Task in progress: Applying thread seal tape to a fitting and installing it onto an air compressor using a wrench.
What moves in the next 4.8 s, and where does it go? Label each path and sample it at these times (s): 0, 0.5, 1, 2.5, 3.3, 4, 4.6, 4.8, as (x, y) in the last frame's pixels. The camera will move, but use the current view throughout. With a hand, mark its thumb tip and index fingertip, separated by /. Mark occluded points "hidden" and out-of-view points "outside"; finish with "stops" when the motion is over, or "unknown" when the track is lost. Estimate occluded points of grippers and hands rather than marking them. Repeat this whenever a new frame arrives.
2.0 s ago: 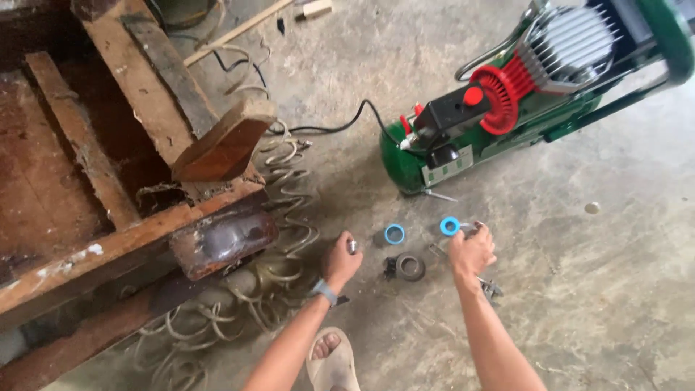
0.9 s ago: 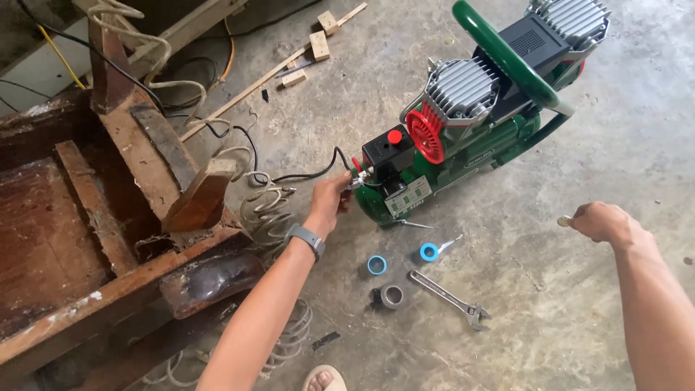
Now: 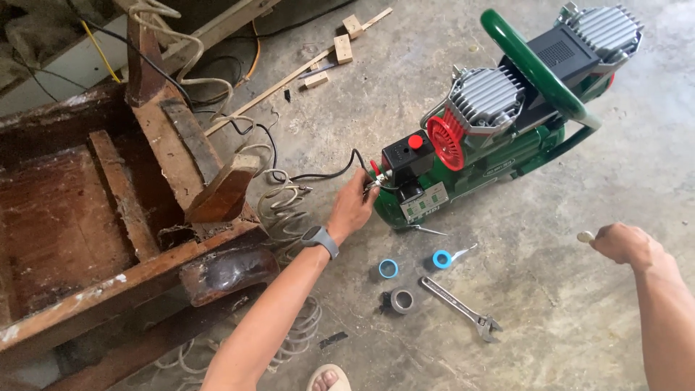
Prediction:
left hand: (378, 187)/(366, 189) (371, 186)/(367, 188) (380, 191)/(377, 185) (374, 190)/(373, 188) (374, 201)/(371, 185) (379, 197)/(374, 182) (372, 193)/(369, 186) (368, 181)/(372, 195)
right hand: (591, 237)/(599, 246) (615, 247)/(617, 250) (397, 249)/(404, 257) (355, 189)/(357, 179) (364, 219)/(367, 193) (366, 235)/(369, 211) (376, 239)/(379, 216) (378, 237)/(375, 216)

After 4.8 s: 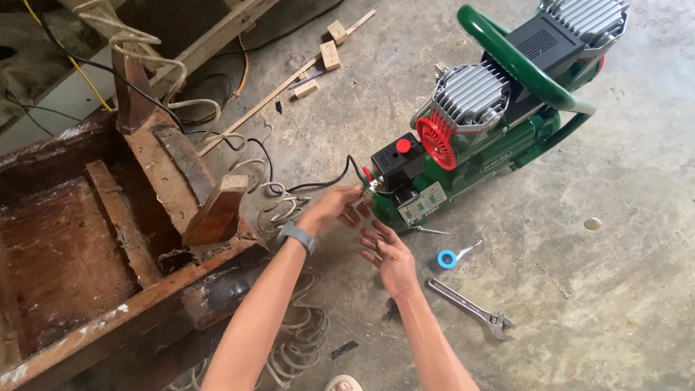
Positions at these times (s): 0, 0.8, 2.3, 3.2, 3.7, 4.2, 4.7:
adjustable wrench: (471, 308) (471, 308) (382, 186) (358, 187) (396, 248) (400, 270) (393, 274)
left hand: (363, 187)/(369, 200) (376, 190)/(372, 202) (372, 194)/(383, 188) (374, 190)/(381, 189) (365, 197)/(372, 189) (355, 195)/(365, 195) (370, 195)/(364, 192)
right hand: (378, 243)/(374, 221) (376, 259)/(368, 250) (379, 169)/(398, 191) (364, 175)/(375, 185) (413, 259)/(407, 249) (415, 274)/(404, 271) (404, 275)/(391, 275)

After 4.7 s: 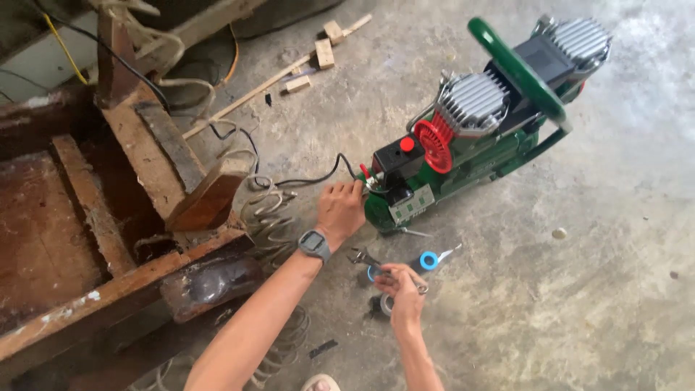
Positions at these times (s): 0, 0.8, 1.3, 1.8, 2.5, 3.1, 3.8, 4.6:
adjustable wrench: (384, 270) (384, 279) (422, 258) (397, 208) (364, 207) (386, 223) (406, 230) (348, 192)
left hand: (367, 192)/(360, 189) (370, 181)/(374, 203) (371, 186)/(374, 200) (369, 195)/(362, 194) (368, 190)/(369, 198) (368, 196)/(369, 200) (368, 193)/(376, 193) (370, 194)/(371, 194)
right hand: (395, 271)/(382, 271) (414, 259)/(387, 270) (454, 246)/(432, 241) (417, 195)/(407, 191) (371, 202)/(366, 200) (412, 283)/(410, 264) (437, 268)/(430, 251) (372, 175)/(388, 178)

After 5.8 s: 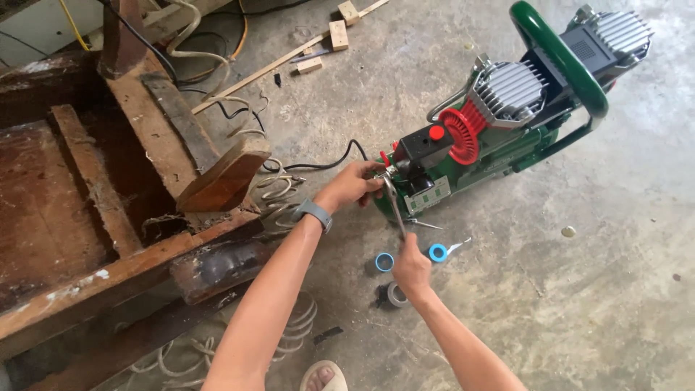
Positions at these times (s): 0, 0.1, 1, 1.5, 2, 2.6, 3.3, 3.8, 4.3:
adjustable wrench: (397, 213) (410, 228) (388, 170) (391, 182) (402, 214) (399, 210) (413, 225) (411, 194) (387, 167)
right hand: (405, 249)/(404, 240) (420, 264)/(417, 256) (402, 153)/(414, 153) (408, 187)/(411, 191) (423, 253)/(418, 230) (405, 233)/(412, 240) (418, 250)/(422, 255) (430, 214)/(432, 216) (394, 140)/(402, 141)

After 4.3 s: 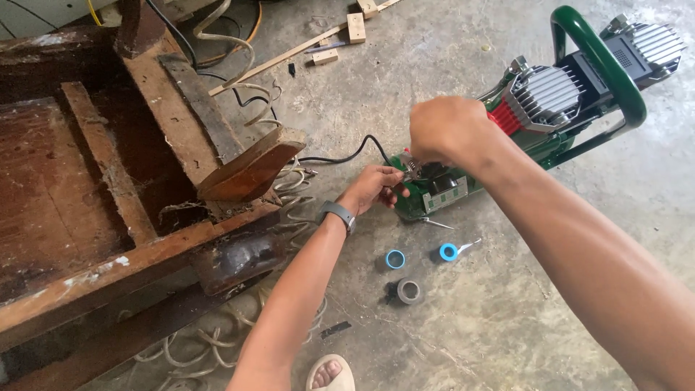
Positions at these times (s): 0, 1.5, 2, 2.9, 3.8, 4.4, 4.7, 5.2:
adjustable wrench: (416, 164) (415, 178) (426, 206) (404, 209) (422, 229) (439, 236) (452, 243) (450, 238)
left hand: (403, 176)/(404, 179) (397, 174)/(398, 185) (399, 178)/(397, 181) (387, 170)/(389, 182) (396, 160)/(402, 161) (405, 161)/(394, 161) (405, 164)/(394, 176) (406, 169)/(395, 176)
right hand: (426, 137)/(432, 138) (432, 200)/(432, 205) (437, 229)/(442, 218) (411, 234)/(415, 235) (424, 249)/(424, 251) (461, 261)/(463, 259) (475, 270)/(484, 277) (465, 266)/(471, 272)

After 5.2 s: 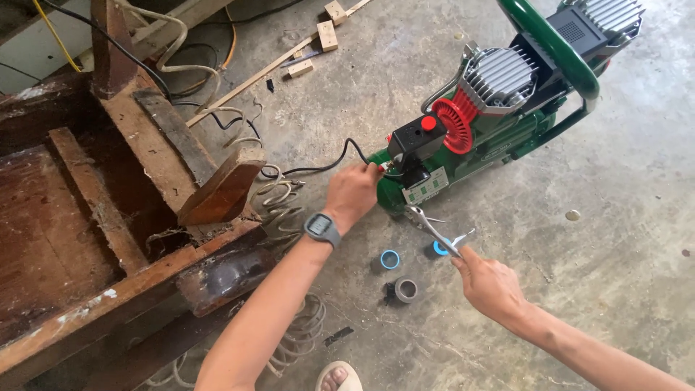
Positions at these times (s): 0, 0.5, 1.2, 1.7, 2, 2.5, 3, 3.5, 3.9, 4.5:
adjustable wrench: (438, 235) (426, 219) (379, 170) (376, 168) hidden hidden hidden (516, 296) (533, 298) (533, 315)
left hand: (383, 171)/(374, 180) (383, 149)/(361, 170) (375, 173)/(381, 179) (376, 171)/(377, 185) (371, 172)/(373, 189) (371, 167)/(369, 186) (369, 167)/(372, 183) (387, 171)/(388, 159) (374, 171)/(372, 185) (334, 199)/(331, 178)
right hand: (455, 261)/(463, 267) (450, 242)/(446, 236) (393, 159)/(402, 156) (393, 153)/(399, 163) (394, 158)/(396, 167) (390, 162)/(389, 174) (395, 142)/(394, 147) (542, 310)/(538, 307) (546, 320)/(540, 331) (526, 333)/(540, 331)

